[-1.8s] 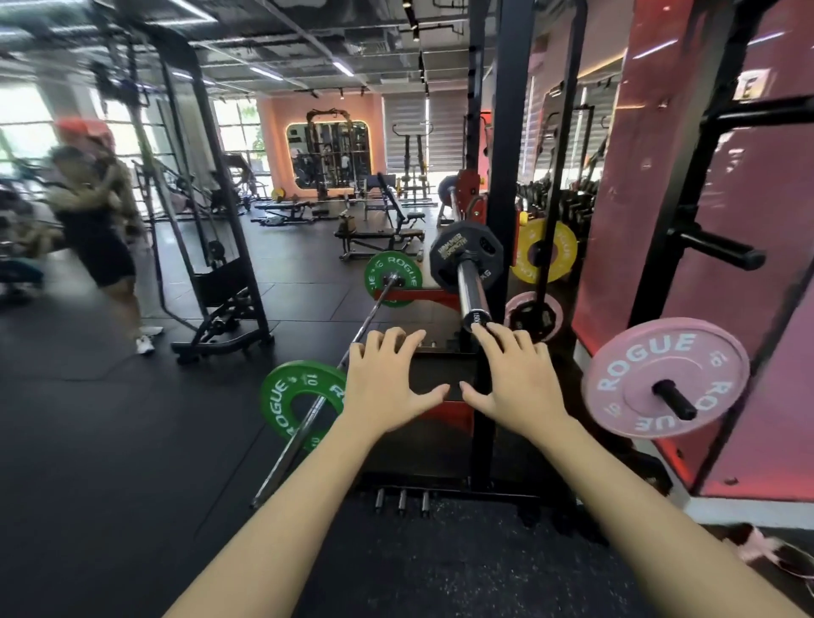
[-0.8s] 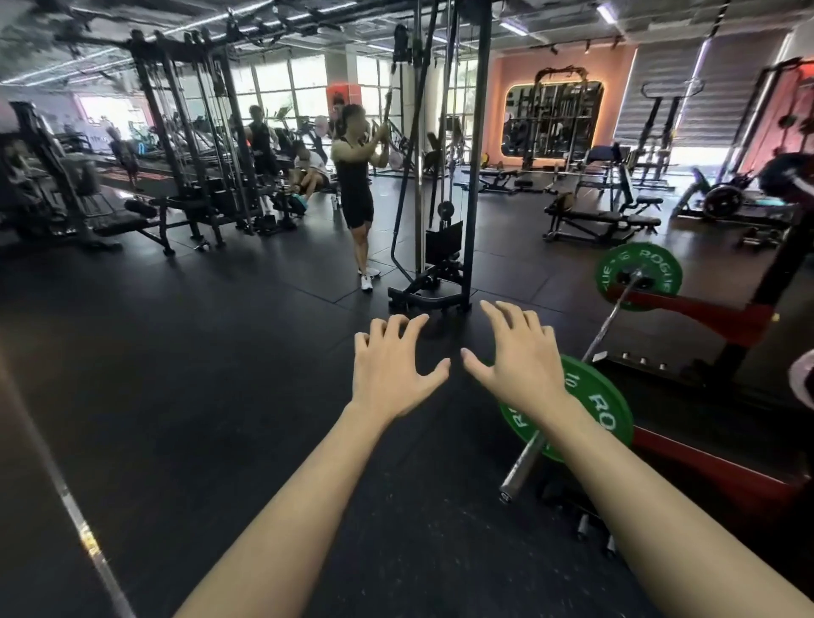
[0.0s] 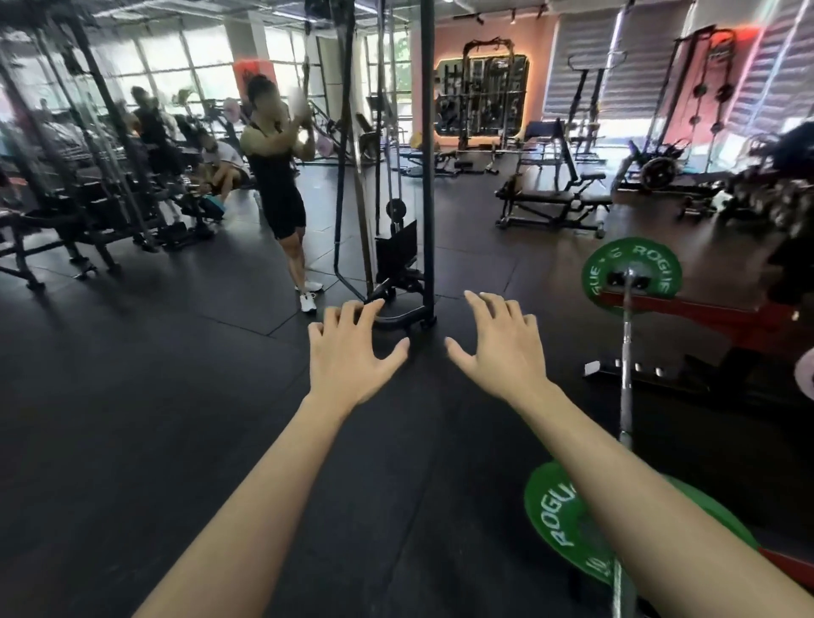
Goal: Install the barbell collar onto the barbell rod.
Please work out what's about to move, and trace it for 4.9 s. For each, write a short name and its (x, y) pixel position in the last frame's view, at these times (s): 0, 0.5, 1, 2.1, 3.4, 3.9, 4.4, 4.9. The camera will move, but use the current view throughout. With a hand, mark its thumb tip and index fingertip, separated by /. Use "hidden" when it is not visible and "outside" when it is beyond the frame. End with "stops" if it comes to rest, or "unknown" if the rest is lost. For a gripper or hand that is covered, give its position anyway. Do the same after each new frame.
left hand: (403, 339)/(376, 304) (448, 242)/(439, 224) (489, 201)/(482, 192) (546, 160)/(542, 153) (684, 146)/(688, 141) (749, 144)/(762, 141) outside outside
right hand: (450, 339)/(474, 295) (475, 250)/(499, 227) (506, 204)/(522, 190) (555, 163)/(565, 155) (690, 149)/(706, 146) (754, 147)/(769, 144) outside outside

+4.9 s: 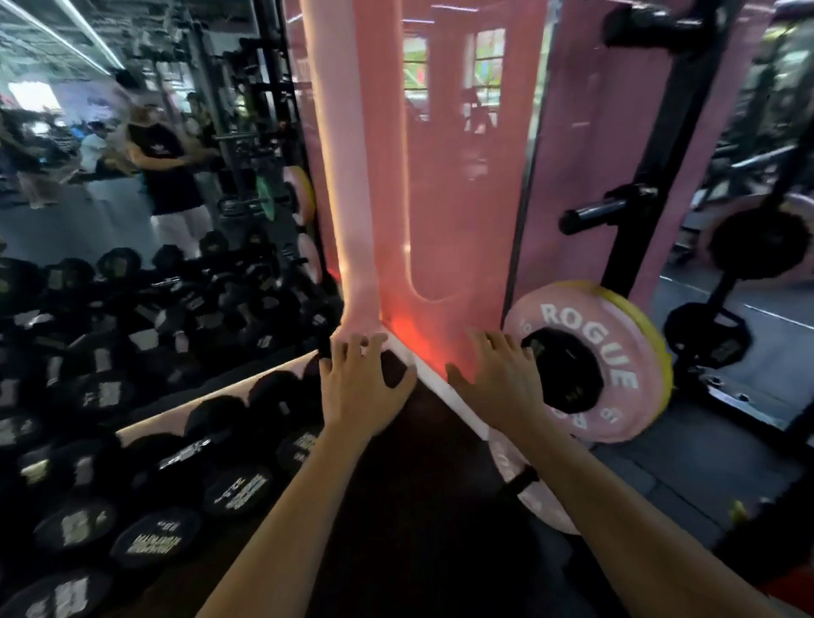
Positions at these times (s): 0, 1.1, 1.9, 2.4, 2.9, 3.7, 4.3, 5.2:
black barbell collar: (632, 205) (632, 205) (627, 204) (602, 213) (558, 238) (730, 355) outside outside
left hand: (412, 362)/(384, 337) (578, 230)/(571, 206) (606, 220)/(618, 183) (581, 229)/(592, 195) (542, 255)/(545, 221) (690, 381)/(730, 304) outside outside
right hand: (455, 366)/(475, 336) (609, 240)/(637, 222) (614, 221)/(644, 191) (592, 233)/(624, 198) (555, 258)/(582, 212) (709, 382)/(805, 335) outside outside

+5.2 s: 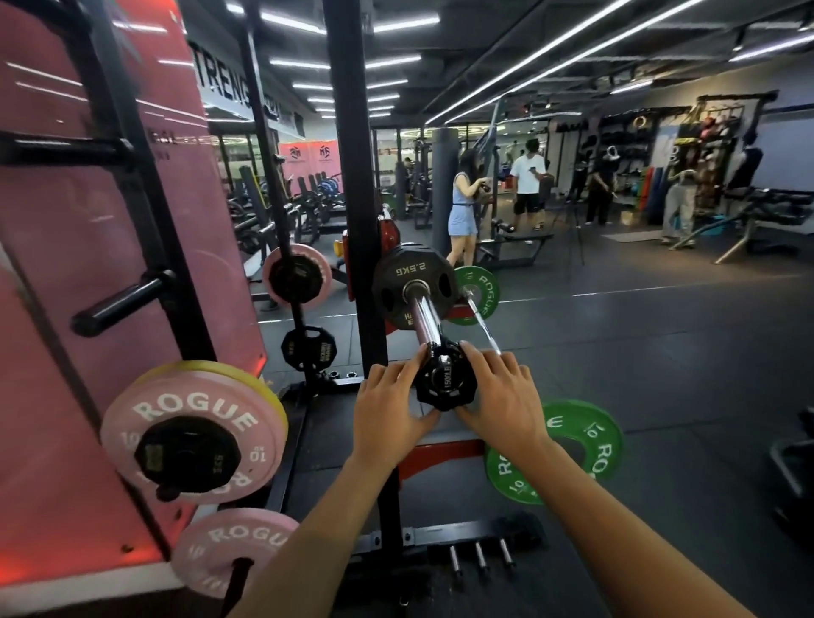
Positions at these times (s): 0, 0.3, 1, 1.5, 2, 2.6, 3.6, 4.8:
black barbell collar: (445, 376) (439, 354) (417, 293) stops
left hand: (441, 404)/(418, 345) (442, 382)/(413, 328) (417, 310)/(398, 283) (415, 314)/(399, 298) (415, 297)/(401, 266) (414, 300)/(411, 265) (418, 298)/(405, 270) (417, 297)/(415, 270)
right hand: (456, 401)/(466, 346) (451, 375)/(454, 326) (425, 303)/(429, 278) (417, 302)/(432, 273) (425, 306)/(427, 278) (423, 302)/(433, 266) (424, 299)/(421, 268) (420, 292)/(428, 275)

